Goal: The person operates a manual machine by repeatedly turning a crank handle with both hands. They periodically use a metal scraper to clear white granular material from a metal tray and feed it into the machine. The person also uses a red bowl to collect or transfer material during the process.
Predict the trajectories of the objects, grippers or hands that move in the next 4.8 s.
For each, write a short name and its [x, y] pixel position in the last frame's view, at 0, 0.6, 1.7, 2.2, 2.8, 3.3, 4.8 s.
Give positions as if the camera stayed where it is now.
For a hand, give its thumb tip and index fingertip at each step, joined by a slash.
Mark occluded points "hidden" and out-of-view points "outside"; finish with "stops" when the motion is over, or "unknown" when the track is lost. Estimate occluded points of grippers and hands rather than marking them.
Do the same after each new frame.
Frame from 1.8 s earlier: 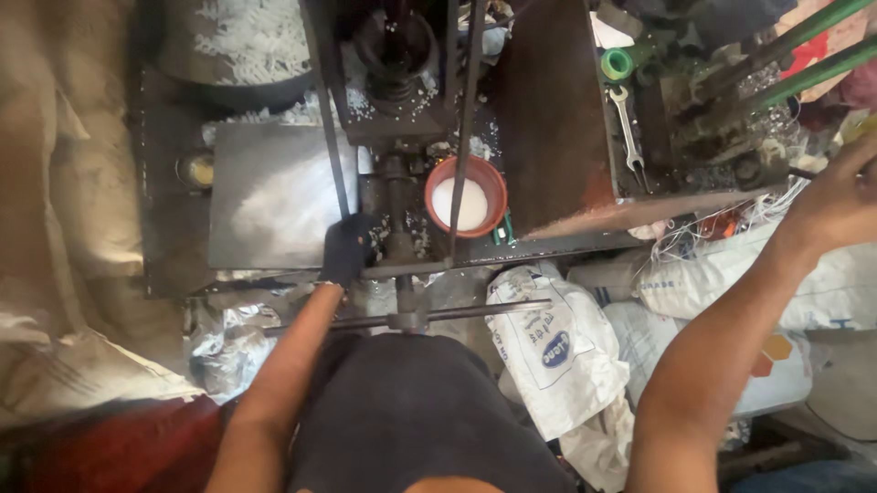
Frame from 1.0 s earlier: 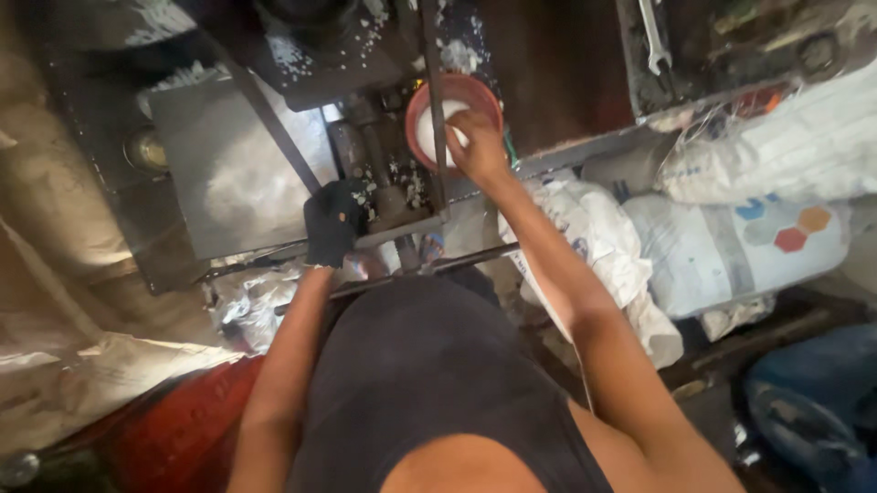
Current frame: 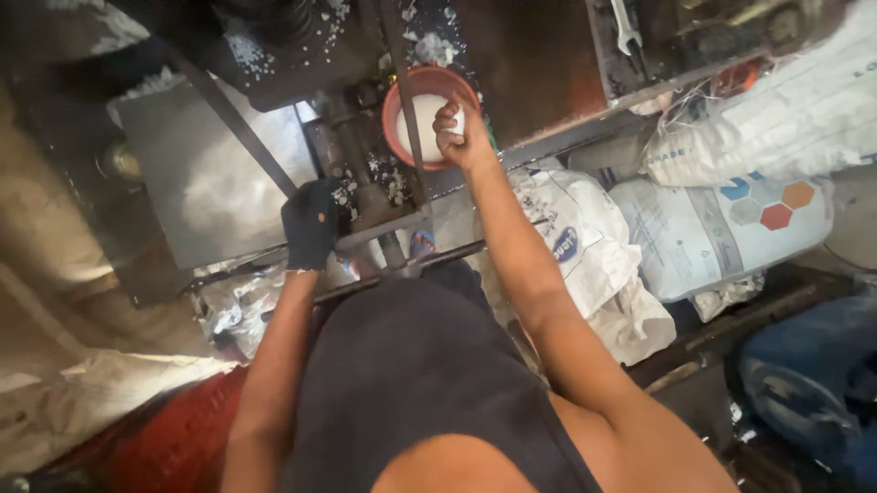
handful of white plastic granules: [456, 120] [449, 15] hidden hidden hidden hidden hidden
left hand: [324, 190]/[332, 184] [334, 194]/[345, 192] [341, 197]/[349, 207] [327, 202]/[335, 186] [298, 233]/[289, 220] [300, 309]/[296, 309] [263, 201]/[271, 200]
right hand: [455, 96]/[459, 110] outside/[454, 1] outside [422, 128]/[419, 117] [501, 165]/[502, 160] [541, 187]/[534, 208] [313, 182]/[317, 196]

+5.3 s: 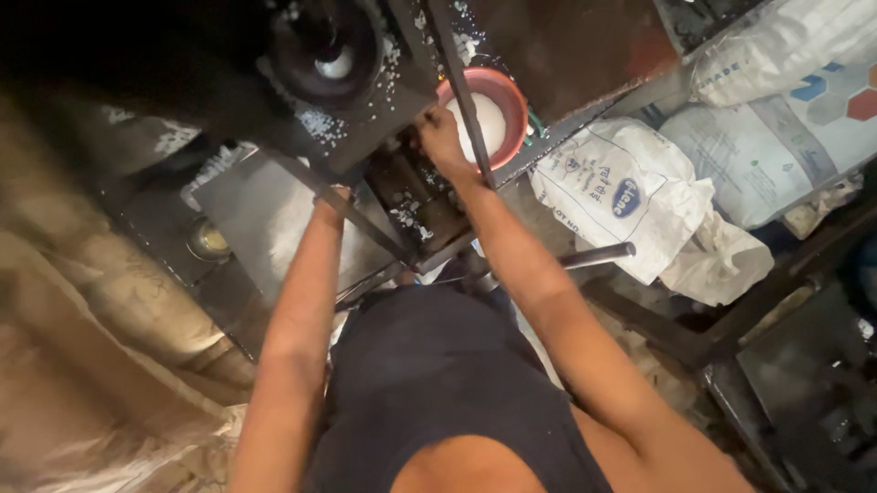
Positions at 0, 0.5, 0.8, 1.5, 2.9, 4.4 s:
steel mold block with pins: hidden [312, 174] [262, 239] [260, 236] [269, 232] [298, 245]
left hand: [361, 146]/[340, 123] [320, 193]/[293, 173] [277, 261]/[240, 252] [283, 306]/[274, 290] [294, 254]/[260, 210] [310, 272]/[286, 216]
right hand: [416, 115]/[411, 121] [425, 132]/[422, 124] [343, 271]/[342, 264] [291, 277]/[295, 215] [405, 199]/[411, 191] [395, 219]/[397, 212]

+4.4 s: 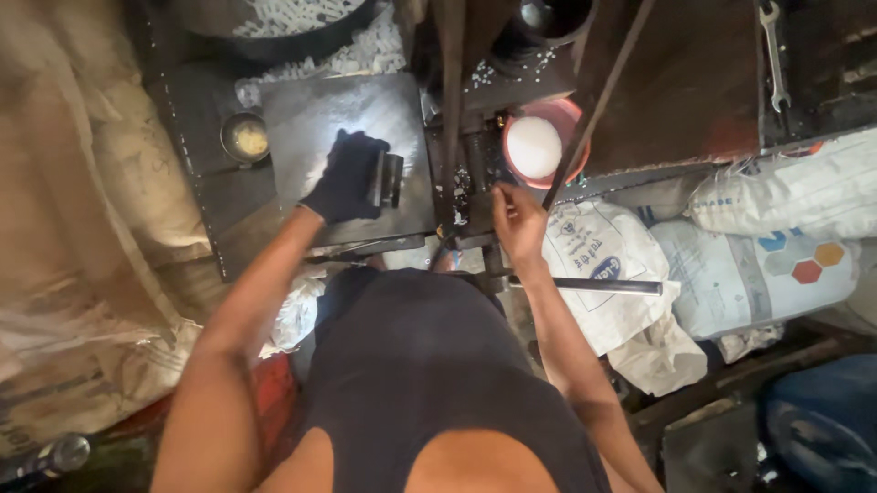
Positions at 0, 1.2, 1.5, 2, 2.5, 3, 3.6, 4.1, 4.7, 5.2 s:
steel mold block with pins: [384, 179] [333, 154] [333, 167] [328, 184] [335, 171] [335, 171] [335, 171] [327, 168] [376, 127] [419, 89]
flat steel mold plate: hidden hidden hidden hidden hidden hidden [376, 182] [356, 182] [388, 135] [425, 96]
white molded plastic piece: hidden [378, 193] [357, 103] hidden hidden hidden hidden hidden hidden hidden
left hand: [379, 210]/[385, 148] [312, 147]/[306, 130] [307, 189]/[297, 170] [347, 200]/[310, 174] [369, 218]/[362, 216] [422, 112]/[418, 101] [368, 207]/[356, 190] [322, 192]/[317, 163] [380, 157]/[359, 119] [431, 110]/[417, 67]
right hand: [494, 189]/[498, 184] [389, 203]/[383, 206] [371, 131]/[366, 130] [345, 160]/[327, 150] [391, 217]/[392, 210] [484, 178]/[488, 180] [410, 215]/[411, 205] [349, 182]/[370, 158] [487, 184]/[491, 182] [502, 176]/[505, 177]

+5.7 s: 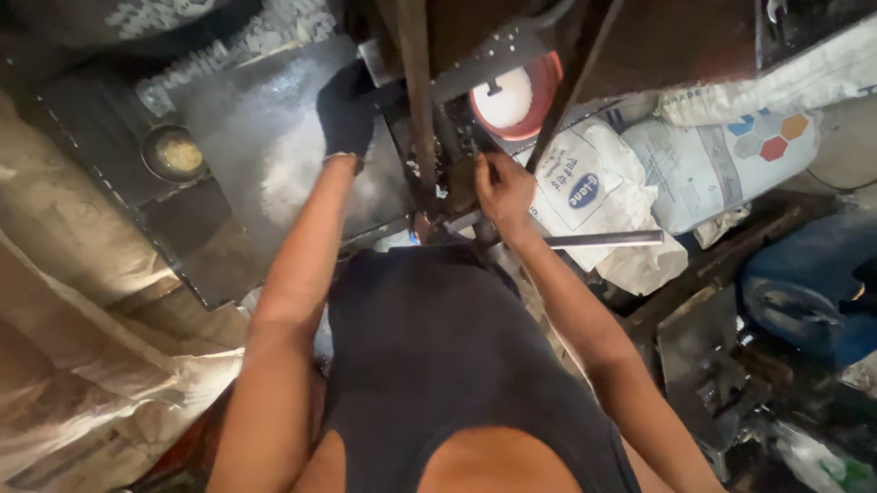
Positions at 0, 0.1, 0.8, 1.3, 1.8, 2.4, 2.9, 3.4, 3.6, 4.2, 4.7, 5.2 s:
steel T-bar crank handle: [491, 240] [491, 240] [488, 251] [471, 247] [483, 252] [480, 241] [492, 260] stops
steel mold block with pins: [373, 62] [382, 63] [386, 88] [389, 103] stops
left hand: [396, 88]/[373, 67] [398, 81]/[378, 56] [346, 172]/[351, 166] [387, 271]/[378, 264] [403, 289]/[389, 274] [409, 291]/[402, 284] [424, 162]/[431, 157] [421, 184]/[427, 182] [421, 186]/[428, 182] [430, 185]/[438, 181] stops
right hand: [481, 158]/[485, 159] [481, 159]/[483, 160] [523, 240]/[531, 232] [504, 219]/[495, 229] [679, 178]/[662, 177] [616, 149]/[623, 165] [679, 122]/[685, 115] outside outside outside outside outside

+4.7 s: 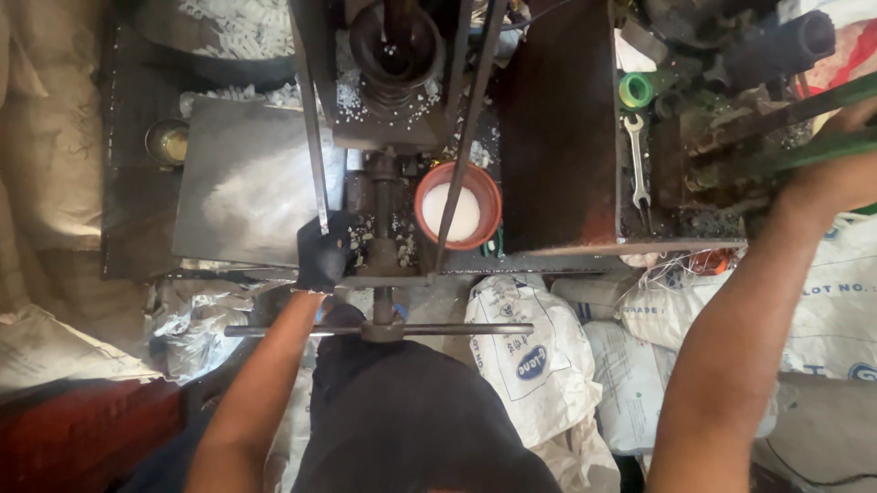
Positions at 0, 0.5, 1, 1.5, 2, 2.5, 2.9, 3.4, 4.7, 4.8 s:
green machine lever: hidden hidden hidden [831, 160] outside hidden hidden hidden hidden hidden
left hand: [344, 216]/[355, 222] [342, 217]/[352, 222] [345, 221]/[353, 220] [343, 219]/[351, 224] [351, 221]/[359, 218] [311, 310]/[315, 307] [292, 328]/[287, 320] [302, 323]/[296, 319] [346, 191]/[344, 178] [372, 167]/[360, 160]
right hand: outside/[857, 124] [854, 118]/[837, 130] [843, 119]/[833, 133] [846, 115]/[841, 130] [866, 186]/[838, 196] [868, 224]/[849, 219] [590, 294]/[602, 285] [564, 308]/[545, 322] [429, 172]/[430, 172] [442, 163]/[444, 160]

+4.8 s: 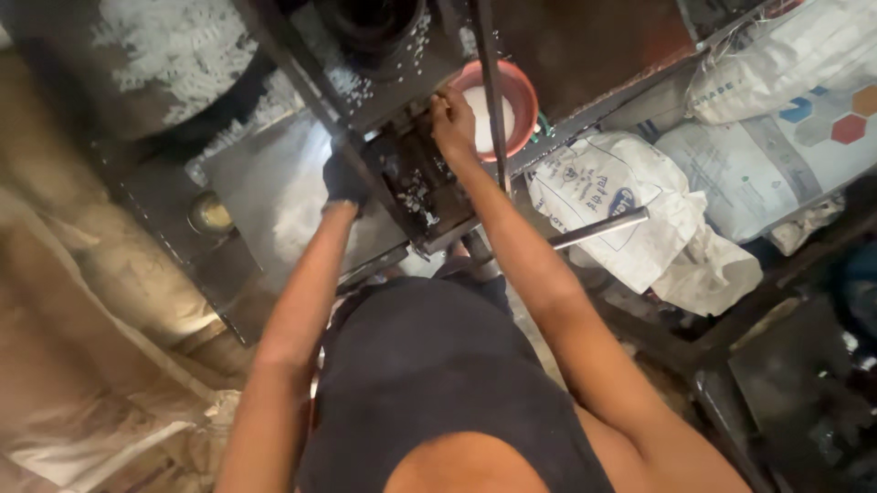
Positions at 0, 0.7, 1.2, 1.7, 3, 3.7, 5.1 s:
steel mold block with pins: hidden [329, 153] [300, 221] [290, 221] [285, 217] [285, 217] [308, 223]
left hand: [375, 144]/[361, 144] [336, 173]/[304, 153] [315, 243]/[273, 224] [305, 237]/[263, 224] [328, 294]/[308, 272] [341, 148]/[334, 128] [300, 211]/[309, 194]
right hand: [435, 97]/[435, 91] [410, 113]/[413, 109] [397, 104]/[404, 109] [442, 105]/[443, 90] [324, 272]/[331, 210] [419, 186]/[425, 185] [431, 179]/[451, 195]

